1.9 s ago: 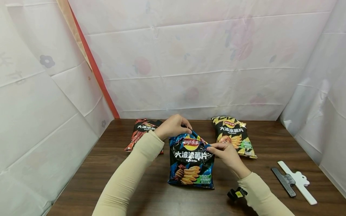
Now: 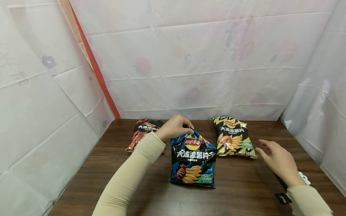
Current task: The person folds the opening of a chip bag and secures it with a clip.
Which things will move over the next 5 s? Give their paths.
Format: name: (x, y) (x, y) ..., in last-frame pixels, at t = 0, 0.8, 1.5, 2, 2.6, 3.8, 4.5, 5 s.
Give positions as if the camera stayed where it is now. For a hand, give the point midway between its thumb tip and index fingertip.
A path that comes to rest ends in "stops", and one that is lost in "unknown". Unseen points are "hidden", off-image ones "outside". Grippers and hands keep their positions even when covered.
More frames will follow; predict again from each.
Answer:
dark gray bag clip: (284, 181) (284, 181) (284, 181) (284, 181) (283, 181) (282, 180) (275, 173) (261, 160)
right hand: (254, 145) (278, 159) (281, 166) (282, 170) (281, 176) (281, 170) (274, 163) (261, 152)

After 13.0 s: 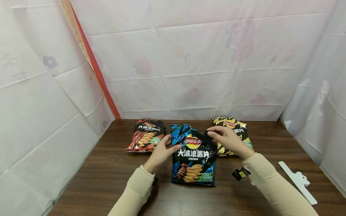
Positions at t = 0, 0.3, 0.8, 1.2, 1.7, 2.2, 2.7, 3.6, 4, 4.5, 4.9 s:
blue chip bag: (193, 157) (193, 157) (193, 157) (193, 157) (193, 157) (193, 156) (192, 156) (192, 152) (192, 148) (193, 146) (192, 143)
dark gray bag clip: (204, 138) (204, 138) (205, 138) (204, 138) (204, 139) (203, 138) (203, 138) (202, 134) (202, 131) (202, 129) (201, 126)
left hand: (172, 139) (176, 147) (176, 151) (178, 152) (176, 152) (176, 152) (178, 152) (174, 146) (175, 143) (174, 147) (174, 148)
right hand: (203, 133) (203, 133) (203, 132) (203, 131) (206, 134) (207, 145) (203, 157) (201, 155) (201, 151) (201, 148) (200, 144)

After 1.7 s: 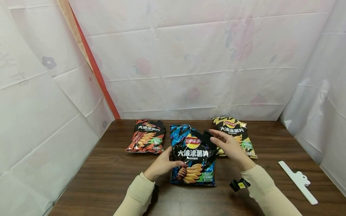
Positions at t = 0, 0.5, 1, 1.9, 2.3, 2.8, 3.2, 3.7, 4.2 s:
blue chip bag: (193, 157) (193, 156) (192, 156) (192, 152) (192, 148) (193, 146) (192, 143) (192, 139) (191, 137)
dark gray bag clip: (204, 139) (203, 138) (203, 138) (202, 134) (202, 131) (202, 129) (201, 126) (200, 124) (200, 122)
left hand: (176, 152) (176, 152) (178, 152) (174, 147) (175, 143) (174, 148) (174, 148) (175, 144) (174, 139)
right hand: (206, 134) (207, 145) (204, 157) (201, 155) (201, 151) (201, 148) (200, 144) (200, 140) (200, 137)

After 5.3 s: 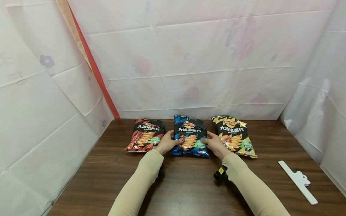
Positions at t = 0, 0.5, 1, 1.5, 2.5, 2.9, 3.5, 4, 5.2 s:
left hand: (173, 136) (173, 135) (172, 134) (174, 134) (193, 131) (202, 133) (213, 137) (215, 139) (217, 141)
right hand: (200, 136) (199, 136) (199, 136) (200, 135) (223, 126) (237, 125) (244, 129) (242, 133) (244, 134)

